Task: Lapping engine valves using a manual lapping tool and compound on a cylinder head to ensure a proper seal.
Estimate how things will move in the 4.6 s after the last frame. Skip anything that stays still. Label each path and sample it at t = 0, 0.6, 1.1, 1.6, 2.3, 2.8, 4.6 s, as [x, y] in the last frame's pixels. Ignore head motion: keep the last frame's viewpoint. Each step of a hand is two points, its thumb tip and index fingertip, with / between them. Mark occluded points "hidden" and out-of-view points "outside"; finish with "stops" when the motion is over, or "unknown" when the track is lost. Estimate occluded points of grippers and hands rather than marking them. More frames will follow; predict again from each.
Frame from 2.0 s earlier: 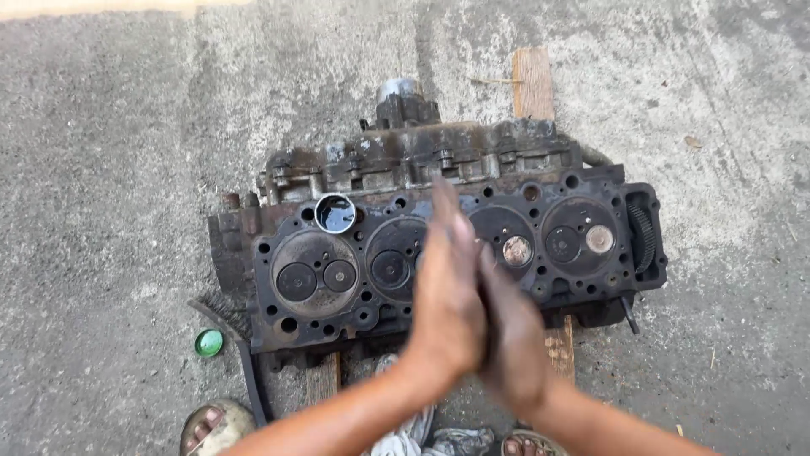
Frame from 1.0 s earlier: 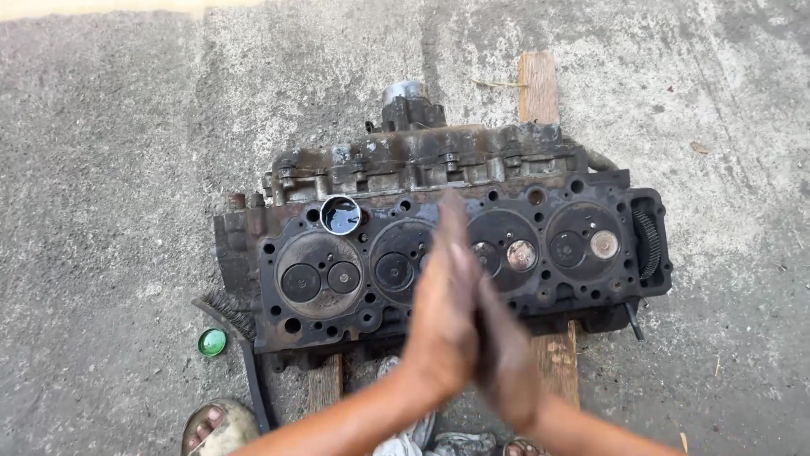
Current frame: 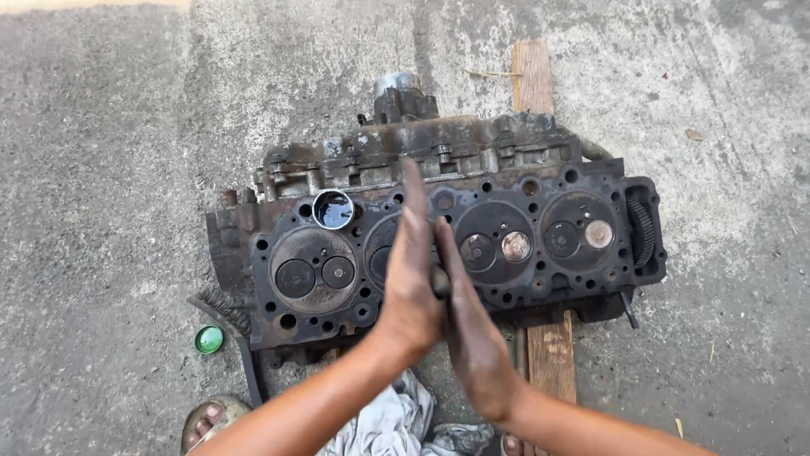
dark valve lapping stick: [434, 272] [448, 275] [457, 260] [444, 274] [435, 271] [458, 273] [457, 264]
left hand: [408, 212]/[407, 157] [426, 226]/[423, 169] [465, 268]/[444, 198] [417, 213]/[412, 167] [407, 212]/[401, 165] [454, 248]/[449, 198] [439, 228]/[423, 179]
right hand: [457, 284]/[439, 226] [482, 203]/[453, 163] [481, 196]/[452, 157] [460, 267]/[430, 217] [456, 260]/[433, 210] [453, 257]/[452, 206] [477, 236]/[444, 193]

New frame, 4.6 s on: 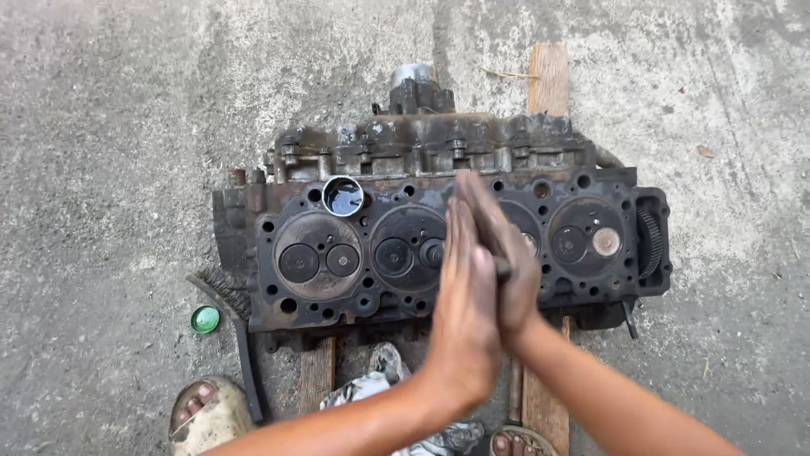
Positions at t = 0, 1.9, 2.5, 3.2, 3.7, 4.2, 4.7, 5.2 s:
dark valve lapping stick: [468, 261] [471, 267] [465, 268] [474, 267] [457, 278] stops
stained white rag: [386, 403] [386, 403] [381, 421] [378, 430] [402, 408] [420, 347] [417, 350] [433, 355]
left hand: [455, 222]/[438, 173] [462, 234]/[447, 192] [439, 212]/[438, 179] [431, 424]/[413, 376] [344, 384]/[344, 318] [383, 243]/[396, 210] [378, 262]/[371, 225] [395, 288]/[385, 267]
right hand: [491, 233]/[458, 189] [495, 228]/[471, 188] [492, 261]/[460, 236] [552, 210]/[503, 174] [564, 262]/[540, 225] [544, 285]/[520, 258] [534, 291]/[510, 271] [528, 291]/[503, 273]

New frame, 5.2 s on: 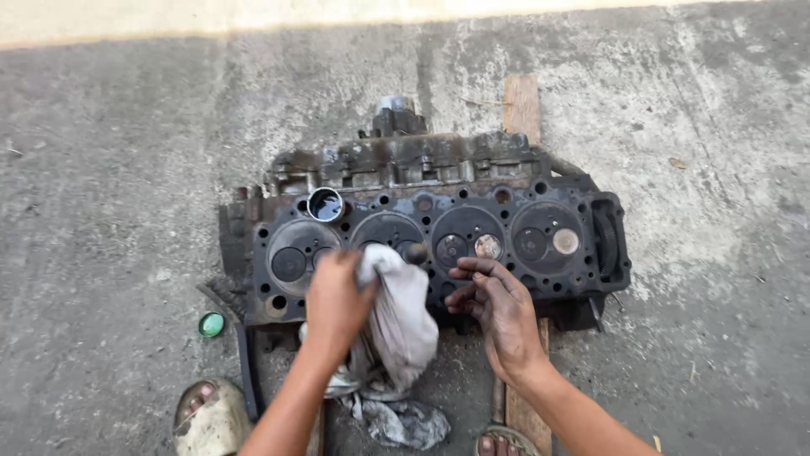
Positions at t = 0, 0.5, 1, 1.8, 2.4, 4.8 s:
dark valve lapping stick: [413, 253] [413, 253] [413, 253] [413, 253] [394, 257] [399, 242]
stained white rag: [392, 332] [380, 327] [373, 360] [362, 386] [308, 320] [308, 320]
left hand: [372, 285]/[363, 266] [381, 247]/[388, 237] [366, 324]/[368, 305] outside/[407, 422] [395, 196]/[387, 158] [424, 242]/[414, 206]
right hand: [481, 278]/[461, 265] [480, 289]/[459, 277] [480, 286]/[461, 275] [465, 261]/[449, 249] [415, 244]/[398, 207] [429, 227]/[416, 200]

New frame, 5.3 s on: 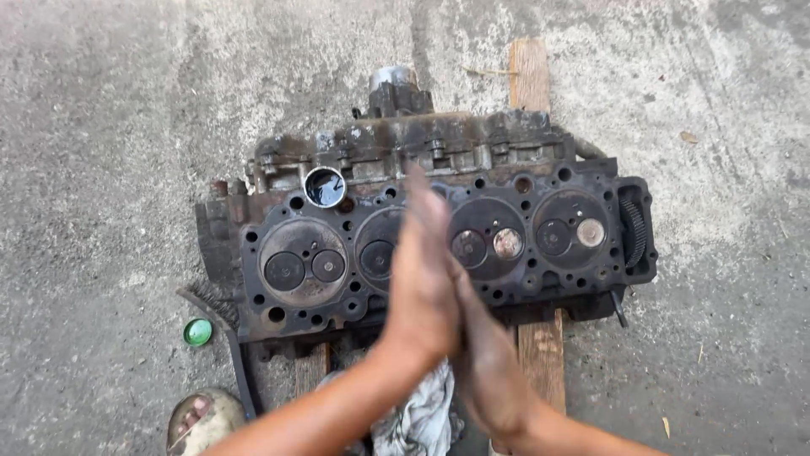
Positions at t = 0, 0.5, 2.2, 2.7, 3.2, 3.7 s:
left hand: [464, 231]/[444, 173] [445, 221]/[415, 177] [450, 234]/[435, 182] [440, 227]/[426, 179] [429, 241]/[424, 192] [463, 255]/[459, 195]
right hand: [478, 251]/[446, 214] [479, 243]/[446, 201] [472, 251]/[452, 210] [484, 274]/[432, 255] [471, 252]/[443, 215] [510, 230]/[467, 194]

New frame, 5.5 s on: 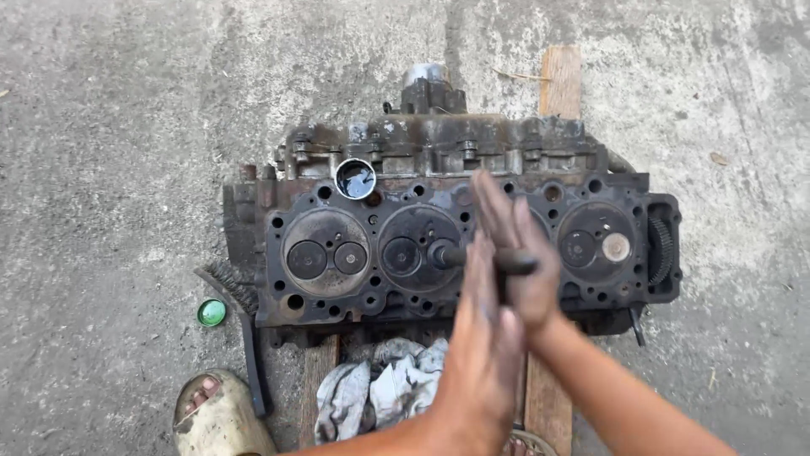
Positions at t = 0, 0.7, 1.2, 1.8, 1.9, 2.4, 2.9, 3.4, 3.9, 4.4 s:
left hand: [469, 273]/[465, 214] [527, 264]/[492, 173] [498, 231]/[477, 160] [476, 223]/[450, 158] [545, 308]/[504, 212] [558, 357]/[499, 257] [533, 307]/[505, 208] [487, 213]/[470, 151] [473, 229]/[450, 162] [531, 324]/[505, 236]
right hand: [505, 229]/[473, 188] [533, 230]/[484, 166] [529, 282]/[501, 244] [510, 275]/[468, 250] [540, 193]/[493, 151] [531, 194]/[491, 151] [543, 225]/[498, 172] [508, 288]/[477, 235] [496, 254]/[471, 202] [527, 208]/[496, 162]

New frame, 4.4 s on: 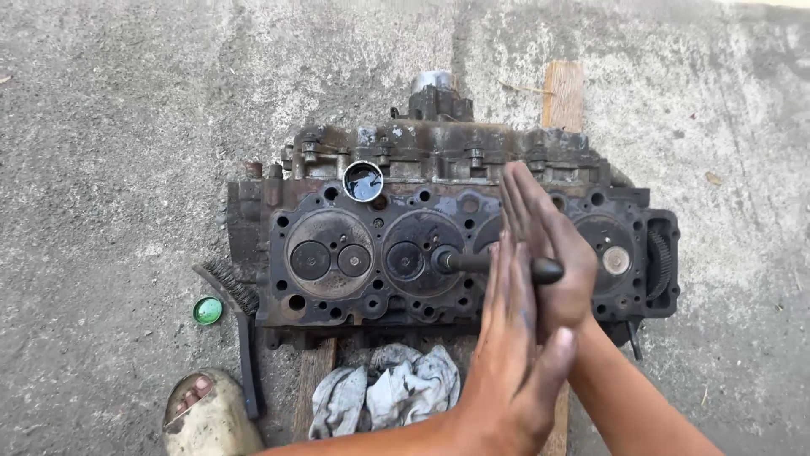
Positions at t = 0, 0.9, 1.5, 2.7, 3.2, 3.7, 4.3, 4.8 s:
dark valve lapping stick: [497, 265] [483, 261] [495, 267] [481, 256] [488, 252] [490, 256] [491, 254] [487, 260]
left hand: [560, 325]/[527, 238] [499, 213]/[489, 157] [537, 287]/[516, 198] [492, 221]/[485, 161] [508, 248]/[490, 183] [532, 267]/[507, 185] [514, 262]/[496, 182] [513, 251]/[492, 186]
right hand: [549, 210]/[517, 164] [534, 283]/[495, 235] [556, 219]/[507, 179] [533, 288]/[501, 236] [539, 246]/[503, 206] [552, 214]/[509, 171] [537, 234]/[497, 202] [540, 237]/[485, 213]

